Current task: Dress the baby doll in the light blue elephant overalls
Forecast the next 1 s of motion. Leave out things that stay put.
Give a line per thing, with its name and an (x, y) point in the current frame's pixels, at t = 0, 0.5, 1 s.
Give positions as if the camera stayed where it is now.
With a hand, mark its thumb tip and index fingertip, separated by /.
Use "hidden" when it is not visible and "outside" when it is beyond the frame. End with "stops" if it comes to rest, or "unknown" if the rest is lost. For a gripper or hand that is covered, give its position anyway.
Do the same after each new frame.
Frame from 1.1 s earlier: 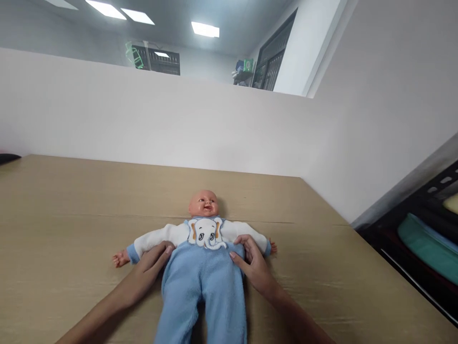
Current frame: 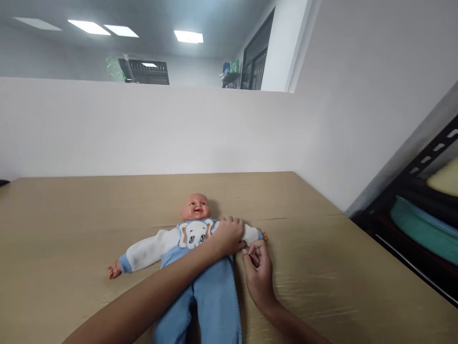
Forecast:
baby doll in light blue elephant overalls: (198, 260) (203, 258) (176, 253)
left hand: (243, 242)/(243, 231) (223, 193)/(222, 188) (174, 186)/(186, 187)
right hand: (246, 251)/(251, 256) (232, 257)/(234, 250) (221, 275)/(216, 262)

